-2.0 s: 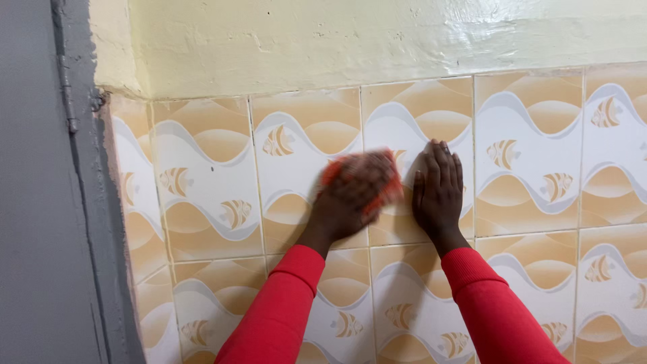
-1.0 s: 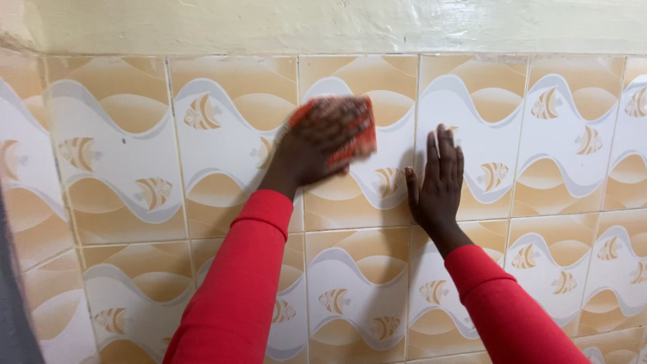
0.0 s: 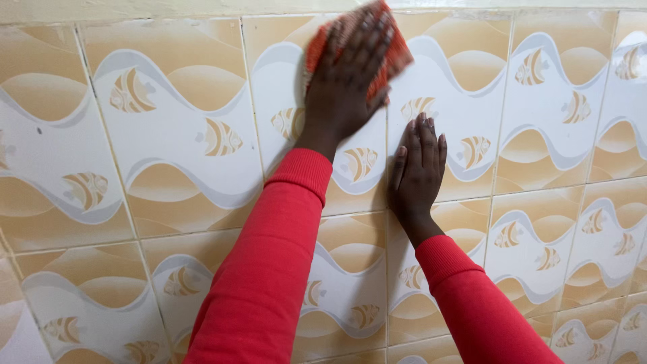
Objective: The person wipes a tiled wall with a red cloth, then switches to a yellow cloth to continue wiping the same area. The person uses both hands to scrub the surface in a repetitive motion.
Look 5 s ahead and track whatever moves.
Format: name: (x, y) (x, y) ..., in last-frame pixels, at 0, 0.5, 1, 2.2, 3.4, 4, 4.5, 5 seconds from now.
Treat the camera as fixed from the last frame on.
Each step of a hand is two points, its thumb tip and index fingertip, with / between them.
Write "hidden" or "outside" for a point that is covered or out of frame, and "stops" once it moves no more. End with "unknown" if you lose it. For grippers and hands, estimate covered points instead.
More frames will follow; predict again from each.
red-orange cleaning cloth: (358, 55) (323, 136) (324, 184) (192, 112) (146, 209) (169, 274) outside (249, 302)
left hand: (393, 89)/(393, 33) (322, 180)/(351, 133) (332, 214)/(361, 178) (238, 148)/(211, 95) (190, 224)/(156, 182) (214, 284)/(181, 253) outside/(239, 351) (280, 311)/(261, 283)
right hand: (404, 150)/(413, 122) (414, 158)/(404, 136) (392, 137)/(379, 108) (286, 119)/(278, 95) (242, 265)/(235, 228) outside/(270, 339) outside/(281, 321) outside/(286, 318)

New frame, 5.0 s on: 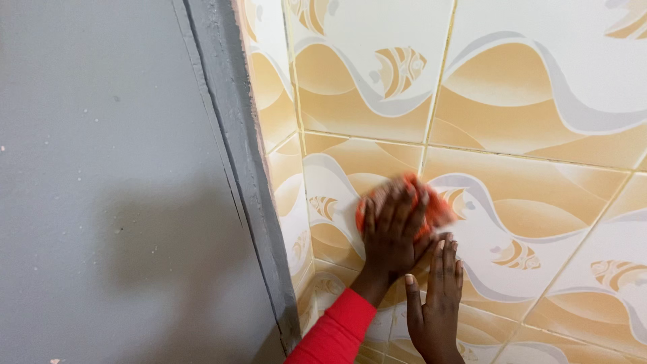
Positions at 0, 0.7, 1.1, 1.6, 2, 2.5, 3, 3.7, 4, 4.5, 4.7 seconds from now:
red-orange cleaning cloth: (403, 209) (406, 216) (336, 200) (439, 264) (465, 175) (433, 231) (545, 265) (608, 271) (521, 250) outside (566, 252)
left hand: (433, 230)/(423, 197) (436, 237)/(418, 203) (363, 195)/(326, 176) (460, 284)/(457, 252) (506, 193)/(481, 154) (465, 250)/(453, 218) (564, 289)/(584, 260) (627, 297)/outside (558, 275)/(551, 236) outside (606, 280)/(607, 241)
right hand: (411, 276)/(442, 244) (433, 280)/(464, 252) (437, 284)/(474, 257) (483, 285)/(535, 268) (513, 290)/(564, 279) (561, 304)/(583, 287) (578, 315)/(604, 299) outside outside outside outside

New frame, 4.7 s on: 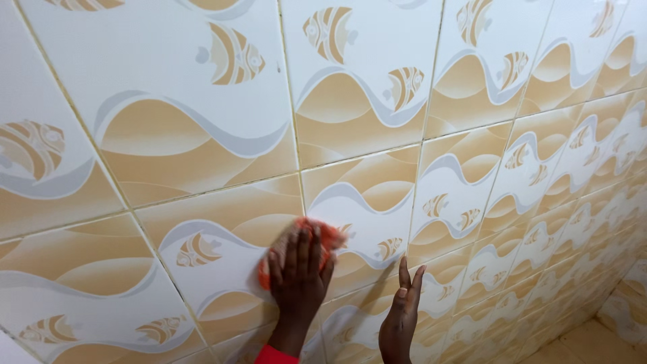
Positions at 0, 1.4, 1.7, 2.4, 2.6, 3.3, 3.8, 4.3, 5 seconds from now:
red-orange cleaning cloth: (300, 253) (373, 270) (333, 149) (334, 229) (284, 172) (281, 176) (355, 305) (344, 237) (345, 186)
left hand: (334, 255)/(316, 229) (381, 284)/(398, 259) (371, 169)/(358, 135) (359, 237)/(356, 209) (327, 180)/(303, 147) (323, 192)/(301, 157) (360, 318)/(375, 294) (367, 249)/(365, 221) (371, 204)/(367, 171)
right hand: (406, 288)/(422, 264) (430, 299)/(436, 274) (421, 296)/(422, 271) (408, 292)/(413, 266) (382, 292)/(386, 265) (379, 294)/(386, 267) (393, 293)/(409, 271) (389, 294)/(404, 268) (398, 290)/(409, 264)

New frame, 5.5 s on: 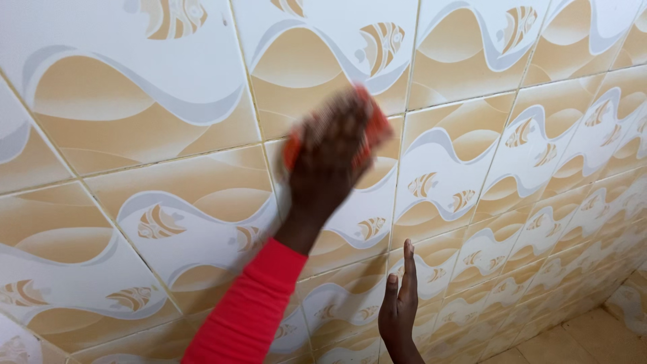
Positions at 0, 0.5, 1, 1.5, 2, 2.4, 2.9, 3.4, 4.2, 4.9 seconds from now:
red-orange cleaning cloth: (338, 133) (374, 247) (250, 119) (274, 241) (236, 252) (203, 237) (216, 282) (10, 216) outside outside
left hand: (369, 155)/(361, 109) (380, 261)/(399, 238) (305, 144)/(268, 96) (301, 252)/(297, 224) (268, 258)/(247, 236) (243, 243)/(220, 214) (249, 281)/(229, 260) (83, 210)/outside (31, 232)/outside (13, 260)/outside
right hand: (395, 273)/(411, 245) (397, 266)/(415, 239) (358, 282)/(373, 248) (295, 289)/(308, 250) (253, 302)/(279, 262) (248, 304)/(274, 264) (230, 307)/(260, 267) (208, 328)/(226, 285) (170, 349)/(185, 301) (167, 358)/(184, 310)

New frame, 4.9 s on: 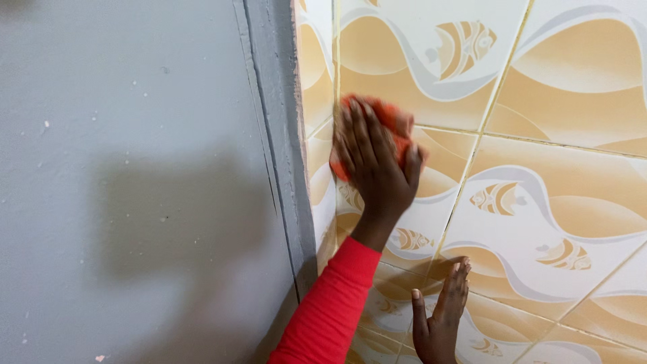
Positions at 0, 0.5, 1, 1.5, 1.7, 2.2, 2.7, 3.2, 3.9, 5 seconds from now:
red-orange cleaning cloth: (375, 140) (360, 251) (370, 139) (366, 235) (380, 146) (462, 252) (471, 186) (474, 190) (571, 271) outside
left hand: (413, 148)/(367, 116) (389, 249)/(352, 225) (405, 136)/(355, 104) (395, 231)/(368, 208) (411, 141)/(368, 111) (485, 273)/(486, 242) (513, 196)/(483, 158) (514, 211)/(498, 166) (597, 300)/(640, 275) outside
right hand: (416, 291)/(457, 265) (416, 292)/(462, 267) (418, 293)/(460, 267) (445, 301)/(488, 280) (477, 306)/(523, 288) (490, 296)/(539, 275) (536, 311)/(571, 300) (576, 320)/(602, 323) (634, 325)/(646, 325) outside

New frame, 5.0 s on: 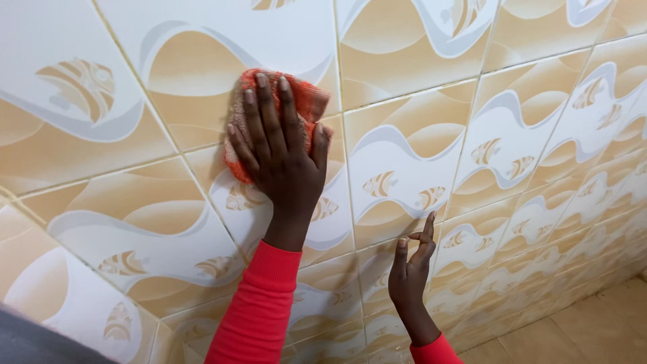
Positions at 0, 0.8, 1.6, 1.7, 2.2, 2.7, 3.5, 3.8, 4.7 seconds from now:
red-orange cleaning cloth: (275, 125) (337, 107) (382, 96) (396, 86) (396, 210) (417, 130) (189, 179) (289, 250) (239, 288)
left hand: (325, 129)/(291, 92) (382, 114)/(356, 73) (417, 111)/(408, 66) (432, 98)/(427, 47) (411, 225)/(423, 198) (437, 149)/(450, 111) (244, 183)/(193, 149) (316, 257)/(300, 233) (220, 355)/(225, 348)
right hand: (403, 239)/(416, 225) (427, 233)/(424, 233) (446, 237)/(434, 232) (446, 236)/(434, 231) (448, 230)/(447, 217) (427, 232)/(430, 233) (306, 272)/(316, 232) (277, 293)/(298, 256) (227, 309)/(200, 303)

